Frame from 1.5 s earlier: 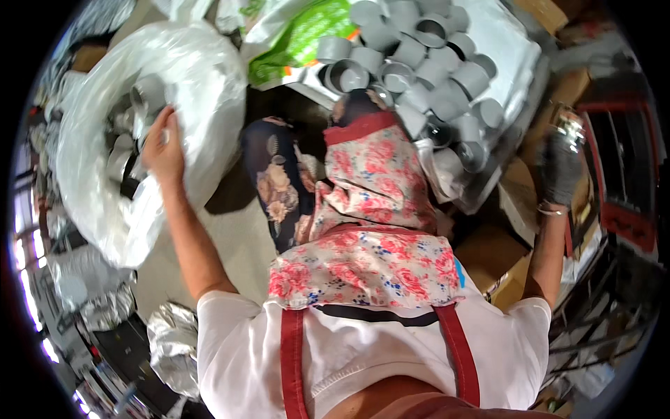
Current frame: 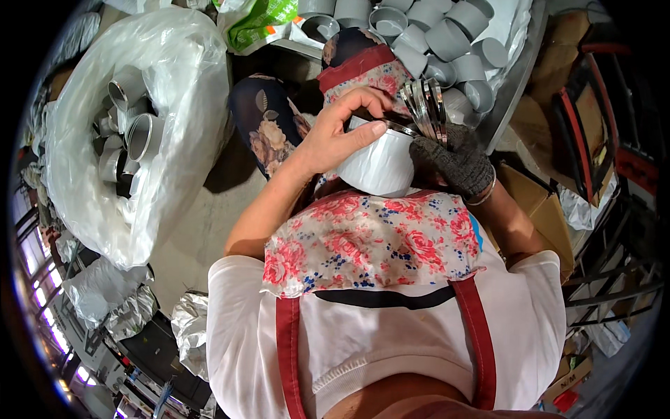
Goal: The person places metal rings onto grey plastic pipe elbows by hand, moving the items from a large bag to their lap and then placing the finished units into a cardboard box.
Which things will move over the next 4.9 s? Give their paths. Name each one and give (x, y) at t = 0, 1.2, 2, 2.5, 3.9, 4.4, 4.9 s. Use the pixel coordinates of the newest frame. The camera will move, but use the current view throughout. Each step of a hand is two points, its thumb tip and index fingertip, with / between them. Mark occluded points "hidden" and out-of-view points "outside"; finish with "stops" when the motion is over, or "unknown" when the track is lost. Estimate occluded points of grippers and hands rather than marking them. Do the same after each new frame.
grey ribbed plastic cup: (377, 157) (373, 149) (324, 140) (107, 131) stops
grey ribbed plastic cup: hidden hidden hidden (407, 48) (372, 157) stops
bunch of shiny metal rings: (425, 109) (427, 112) (467, 51) (422, 42) (420, 98) (450, 54) (420, 98)
left hand: (386, 131)/(389, 113) (345, 126)/(365, 120) (274, 135)/(280, 105) (127, 166)/(135, 158) (362, 148)/(367, 131) (361, 145)/(368, 131) (348, 133)/(359, 127)
right hand: (418, 155)/(409, 140) (421, 149)/(415, 134) (438, 81)/(434, 67) (414, 52)/(408, 40) (407, 139)/(401, 118) (420, 93)/(409, 88) (415, 147)/(406, 133)

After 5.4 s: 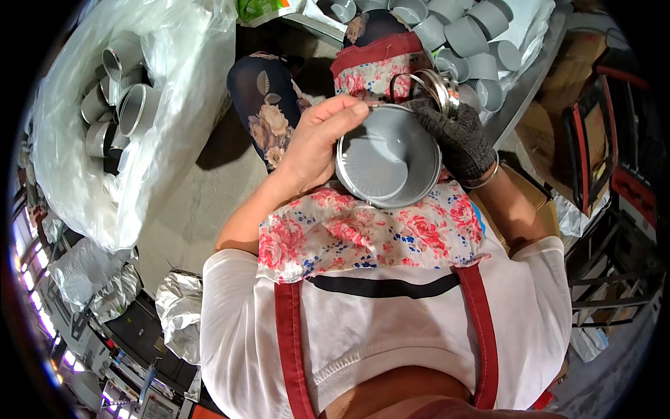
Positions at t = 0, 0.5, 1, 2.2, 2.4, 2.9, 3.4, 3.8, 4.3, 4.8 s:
grey ribbed plastic cup: (387, 156) (377, 182) (113, 142) stops
grey ribbed plastic cup: hidden hidden hidden (380, 141) (373, 143) (374, 138) (379, 131) (378, 172) (120, 137) (99, 115)
bunch of shiny metal rings: (431, 92) (400, 101) (478, 70) (443, 94) (440, 96) (432, 88) (450, 98) (421, 99) (478, 28) (440, 49)
left hand: (361, 108)/(374, 112) (370, 130)/(369, 133) (98, 182)/(99, 173) (391, 138)/(393, 112) (368, 142)/(375, 118) (350, 115)/(351, 114) (349, 103)/(374, 99) (366, 117)/(365, 129) (91, 187)/(86, 177) (183, 105)/(194, 101)
right hand: (417, 129)/(408, 103) (403, 138)/(389, 119) (464, 83)/(459, 74) (425, 138)/(416, 122) (418, 136)/(410, 119) (412, 124)/(410, 122) (426, 136)/(417, 119) (414, 142)/(398, 126) (453, 45)/(447, 30) (429, 65)/(428, 60)

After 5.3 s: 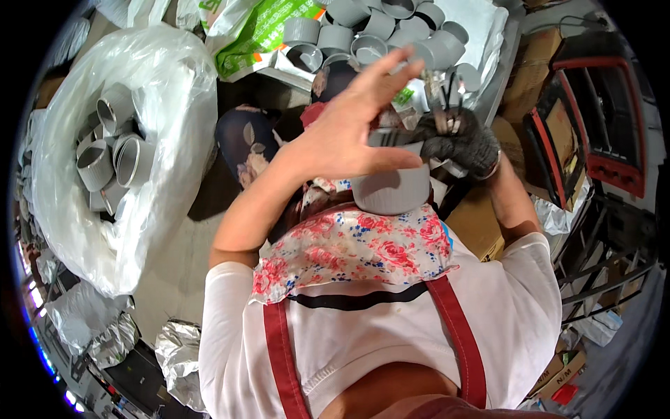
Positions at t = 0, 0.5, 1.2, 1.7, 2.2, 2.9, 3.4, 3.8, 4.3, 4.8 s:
grey ribbed plastic cup: (390, 178) (368, 185) (357, 181) (356, 178) (364, 190) (381, 193) (401, 191) (397, 185) (378, 199) (373, 198)
bunch of shiny metal rings: (445, 101) (396, 135) (386, 124) (398, 118) (426, 141) (426, 159) (602, 240) (597, 228) (456, 141) (418, 158)
left hand: (410, 157)/(414, 71) (373, 177)/(371, 151) (333, 168)/(337, 164) (326, 156)/(334, 158) (339, 169)/(331, 142) (369, 177)/(373, 157) (385, 179)/(370, 182) (381, 168)/(370, 175) (376, 174)/(376, 159) (370, 185)/(373, 168)
right hand: (427, 148)/(417, 127) (396, 164)/(389, 155) (390, 157)/(383, 145) (385, 156)/(380, 148) (396, 177)/(387, 170) (410, 186)/(412, 156) (594, 238)/(596, 245) (593, 222)/(599, 222) (461, 163)/(450, 154) (412, 199)/(402, 185)

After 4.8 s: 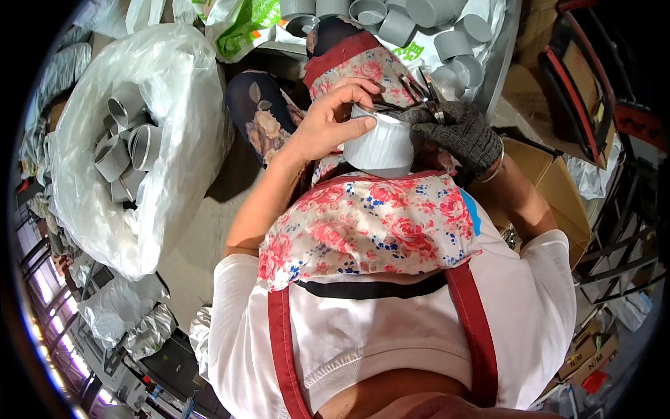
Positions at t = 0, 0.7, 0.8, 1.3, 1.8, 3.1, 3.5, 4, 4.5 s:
grey ribbed plastic cup: (379, 141) (380, 140) (378, 138) (378, 141) (381, 142) (386, 142) (381, 141) (373, 138) (374, 161)
bunch of shiny metal rings: (423, 95) (427, 96) (424, 92) (422, 93) (410, 90) (426, 106) (426, 100) (422, 93) (415, 96)
left hand: (373, 127)/(374, 110) (355, 111)/(358, 101) (352, 103)/(353, 94) (350, 101)/(359, 88) (351, 98)/(369, 91) (381, 138)/(380, 106) (355, 113)/(358, 110) (339, 96)/(368, 105) (340, 120)/(350, 124)
right hand: (422, 139)/(410, 127) (426, 126)/(419, 116) (423, 134)/(413, 115) (418, 129)/(417, 118) (415, 127)/(403, 110) (423, 133)/(417, 117) (429, 147)/(420, 131) (420, 122)/(422, 131) (407, 130)/(404, 122)

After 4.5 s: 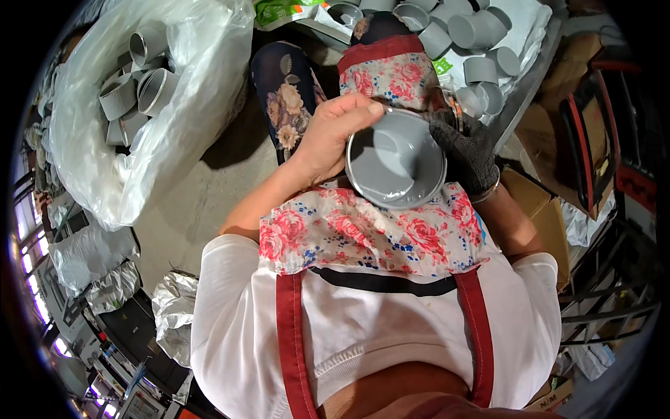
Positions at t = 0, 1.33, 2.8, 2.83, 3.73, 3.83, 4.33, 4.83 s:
grey ribbed plastic cup: hidden hidden (394, 142) (394, 142) (398, 166) (396, 171) (389, 177) (417, 161)
bunch of shiny metal rings: (448, 108) (502, 108) (479, 98) (477, 96) (458, 92) (450, 87) (426, 98) (419, 93)
left hand: (376, 110)/(383, 116) (194, 64)/(200, 57) (380, 120)/(388, 103) (379, 117)/(387, 102) (382, 98)/(389, 96) (382, 102)/(386, 102) (388, 106)/(392, 110) (403, 103)/(408, 104)
right hand: (433, 137)/(430, 129) (483, 97)/(489, 100) (440, 127)/(428, 114) (440, 128)/(428, 116) (431, 135)/(420, 109) (428, 138)/(418, 114) (424, 129)/(417, 114) (423, 107)/(424, 106)

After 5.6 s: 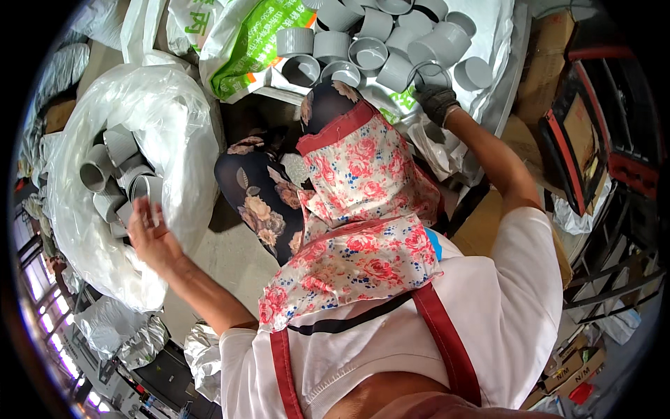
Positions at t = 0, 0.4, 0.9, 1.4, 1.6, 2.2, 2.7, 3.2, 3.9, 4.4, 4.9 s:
grey ribbed plastic cup: (430, 83) (424, 76) (363, 206) (361, 197) (361, 192) (369, 229) (337, 205) (311, 200) (167, 181) hidden hidden
bunch of shiny metal rings: (429, 76) (435, 64) (361, 196) hidden hidden hidden hidden hidden hidden hidden hidden
large translucent plastic bag: (132, 183) (132, 183) (132, 183) (132, 183) (132, 183) (132, 183) (132, 183) (132, 183) (135, 195) (103, 218) (120, 183)
left hand: (129, 217)/(135, 204) (218, 161)/(229, 154) (348, 215)/(351, 194) (323, 206)/(325, 193) (315, 207)/(318, 179) (325, 210)/(321, 224) (276, 206)/(289, 198) (213, 228)/(220, 218) (162, 266)/(163, 273) (104, 334)/(95, 324) (102, 329)/(96, 327)
right hand: (424, 94)/(417, 89) (438, 88)/(439, 88) (391, 208)/(376, 192) (388, 208)/(376, 195) (392, 225)/(378, 215) (373, 215)/(364, 202) (350, 217)/(339, 197) (299, 192)/(292, 191) (173, 115)/(190, 87) (126, 48)/(127, 43) (366, 3)/outside

